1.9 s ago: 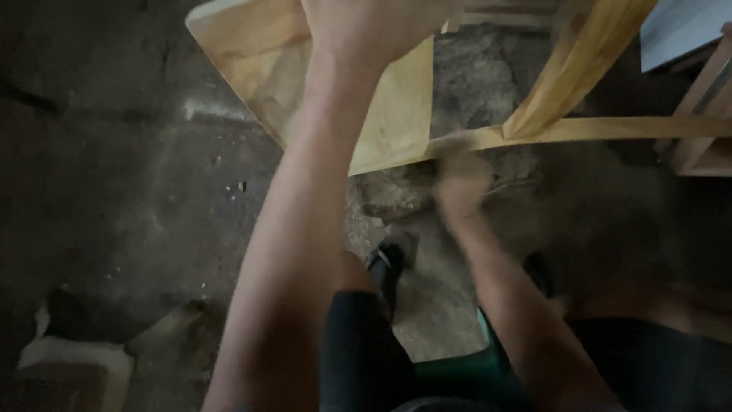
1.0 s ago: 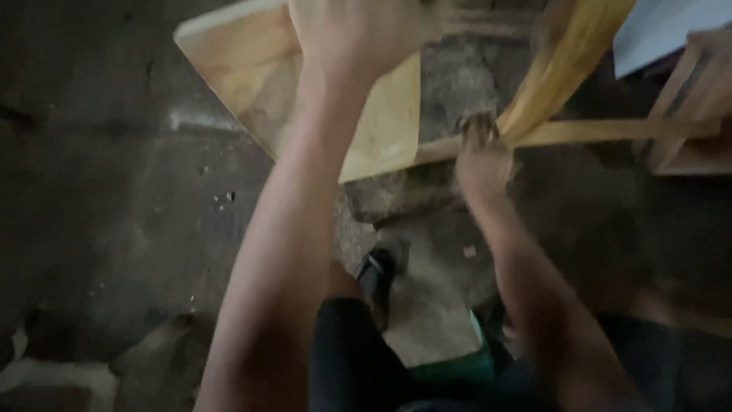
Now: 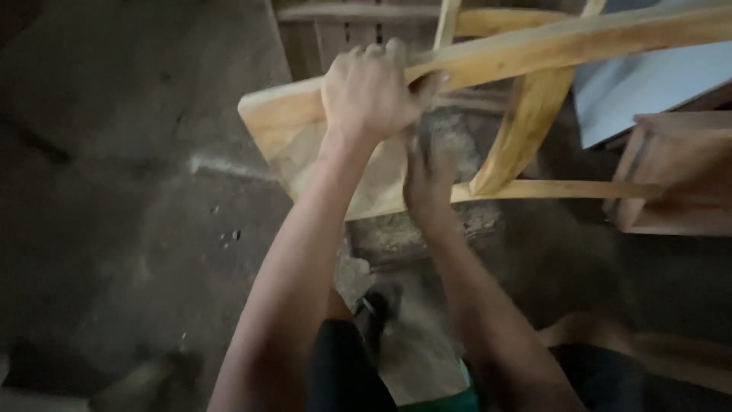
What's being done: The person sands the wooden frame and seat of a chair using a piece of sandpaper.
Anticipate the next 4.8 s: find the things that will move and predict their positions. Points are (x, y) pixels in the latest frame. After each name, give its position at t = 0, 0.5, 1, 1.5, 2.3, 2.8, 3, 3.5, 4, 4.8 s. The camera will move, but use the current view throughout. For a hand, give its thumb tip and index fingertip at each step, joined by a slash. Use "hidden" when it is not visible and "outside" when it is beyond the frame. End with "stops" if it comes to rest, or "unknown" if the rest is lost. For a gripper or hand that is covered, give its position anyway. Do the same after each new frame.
wooden chair back frame: (528, 126) (526, 122) (523, 103) (519, 137) (509, 140) (491, 139) (475, 144) (460, 179) (463, 169) (464, 192)
piece of sandpaper: (423, 140) (494, 162) (549, 169) (581, 185) (590, 193) (563, 166) (611, 197) (588, 247) (595, 219) (506, 257)
left hand: (442, 73)/(388, 65) (453, 85)/(401, 72) (455, 91)/(400, 44) (607, 65)/(549, 46) (586, 60)/(531, 59) unknown
right hand: (414, 160)/(418, 163) (481, 184)/(484, 160) (540, 192)/(545, 173) (564, 192)/(564, 191) (565, 205)/(567, 201) (561, 177)/(556, 181) (603, 207)/(607, 199) (579, 247)/(582, 253) (597, 228)/(607, 231) (501, 279)/(499, 265)

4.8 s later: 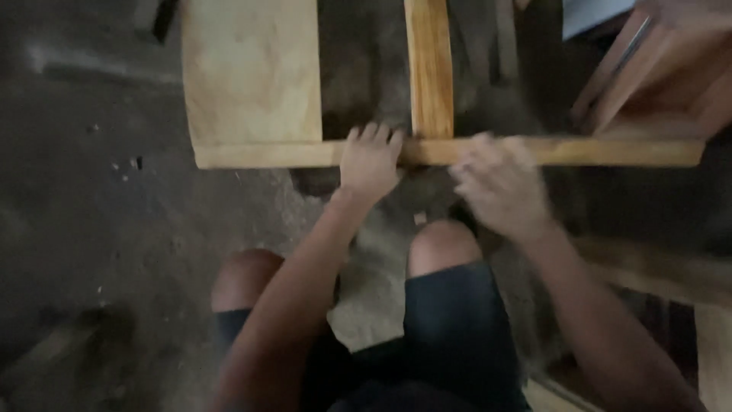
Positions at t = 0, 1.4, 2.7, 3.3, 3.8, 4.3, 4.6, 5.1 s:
wooden chair back frame: (430, 63) (449, 78) (438, 52) (435, 41) (443, 46) (429, 54) (428, 61) (418, 57)
piece of sandpaper: (475, 154) (635, 308) (451, 145) (549, 136) (489, 147) (424, 151) (250, 146) (318, 159)
left hand: (402, 169)/(400, 142) (544, 389)/(484, 264) (449, 160)/(457, 128) (537, 165)/(557, 135) (471, 173)/(482, 143) (429, 183)/(436, 159) (294, 161)/(285, 133) (341, 179)/(350, 156)
right hand: (465, 182)/(465, 165) (554, 287)/(556, 264) (578, 168)/(605, 135) (577, 156)/(579, 137) (516, 156)/(516, 135) (468, 169)/(483, 152) (457, 166)/(481, 149) (436, 168)/(455, 142)

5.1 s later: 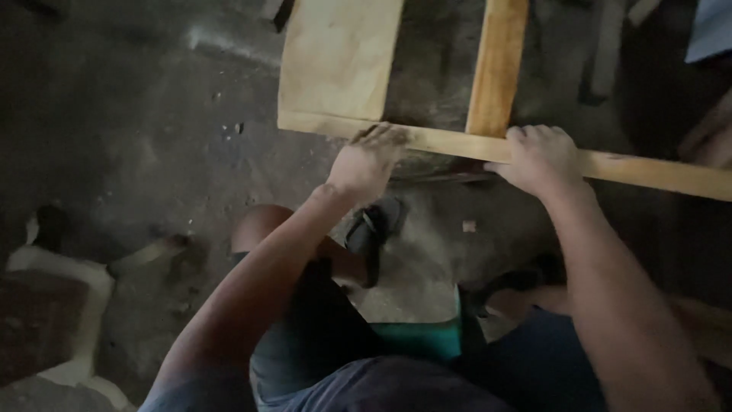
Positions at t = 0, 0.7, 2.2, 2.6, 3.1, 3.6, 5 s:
wooden chair back frame: (500, 57) (565, 74) (554, 59) (551, 63) (566, 55) (561, 52) (545, 65)
piece of sandpaper: (383, 135) (575, 221) (609, 175) (661, 194) outside (727, 217) (644, 180)
left hand: (400, 157)/(412, 139) (551, 216)/(563, 152) (537, 177)/(512, 133) (536, 179)/(508, 137) (549, 179)/(549, 106) (569, 172)/(591, 155) (556, 173)/(580, 156)
right hand: (490, 167)/(515, 147) (603, 228)/(605, 215) (599, 188)/(611, 167) (640, 202)/(658, 187) outside (690, 219)/(728, 210) (639, 195)/(659, 178)

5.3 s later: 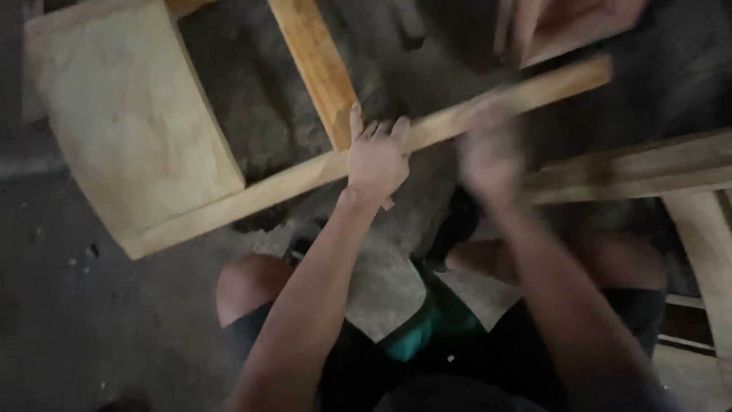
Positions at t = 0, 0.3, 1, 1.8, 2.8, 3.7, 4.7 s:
piece of sandpaper: (486, 117) (496, 123) (440, 135) (320, 99) (314, 48) outside (458, 111)
left hand: (397, 152)/(403, 125) (405, 152)/(406, 122) (401, 160)/(400, 131) (301, 162)/(294, 170) (292, 158)/(284, 163) (289, 158)/(285, 164) (285, 142)/(279, 151)
right hand: (480, 132)/(490, 106) (487, 127)/(500, 102) (458, 131)/(455, 127) (309, 115)/(308, 95) (309, 70)/(312, 37) (281, 3)/outside (422, 142)/(430, 116)

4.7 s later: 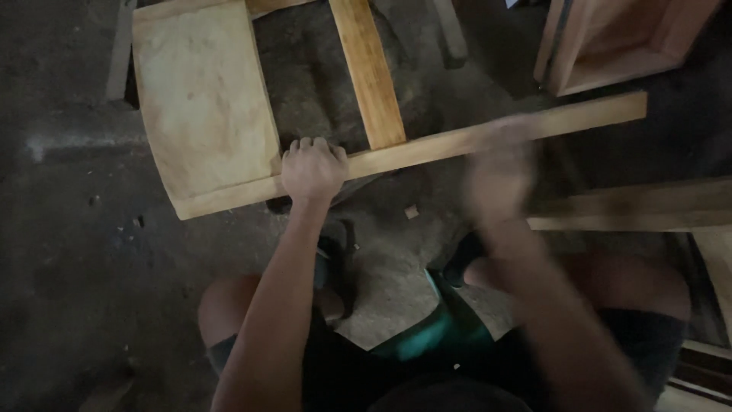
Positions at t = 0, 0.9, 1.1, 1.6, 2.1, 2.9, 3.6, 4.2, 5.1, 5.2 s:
wooden chair back frame: (368, 69) (370, 77) (377, 90) (365, 62) (374, 70) (381, 46) (376, 60) (370, 58) (386, 61) (382, 63)
piece of sandpaper: (503, 132) (472, 138) (398, 144) (571, 107) (551, 111) (404, 115) (542, 129) (439, 153) (425, 149) (467, 137)
left hand: (331, 145)/(324, 153) (335, 148)/(327, 153) (338, 152)/(330, 157) (353, 143)/(345, 139) (370, 128)/(347, 114) (422, 136)/(428, 112) (524, 140)/(531, 129) (460, 172)/(473, 149) (444, 169)/(456, 149) (467, 169)/(479, 147)
right hand: (463, 158)/(475, 133) (459, 157)/(460, 140) (388, 160)/(384, 141) (568, 104)/(571, 103) (546, 116)/(543, 103) (719, 49)/(719, 55) (612, 64)/(618, 93) (570, 104)/(585, 120) (549, 113)/(560, 142) (550, 111)/(557, 140)

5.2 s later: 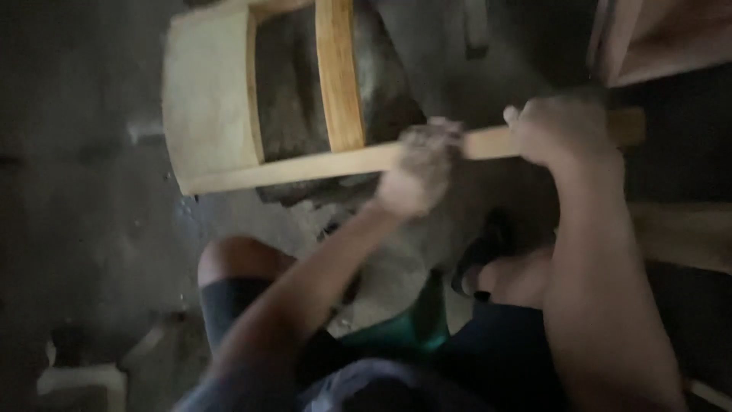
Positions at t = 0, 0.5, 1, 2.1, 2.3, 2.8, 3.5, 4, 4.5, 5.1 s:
wooden chair back frame: (339, 71) (313, 100) (329, 101) (335, 99) (328, 105) (342, 104) (354, 94) (349, 96) (338, 80) (349, 75)
piece of sandpaper: (435, 137) (468, 152) (417, 161) (336, 160) (372, 171) (511, 140) (482, 139) (423, 148) (430, 146) (389, 135)
left hand: (437, 169)/(446, 147) (453, 185)/(472, 156) (408, 184)/(412, 156) (332, 163)/(338, 159) (348, 161)/(359, 167) (364, 124)/(333, 124) (376, 132)/(354, 138) (369, 132)/(349, 139) (364, 136)/(355, 142) (326, 113)/(368, 136)
right hand: (518, 109)/(535, 138) (500, 119)/(519, 141) (473, 127)/(504, 144) (433, 142)/(453, 136) (425, 173)/(431, 140) (502, 156)/(493, 137) (497, 160)/(466, 155) (444, 163)/(420, 153) (438, 163)/(426, 149) (376, 143)/(368, 113)

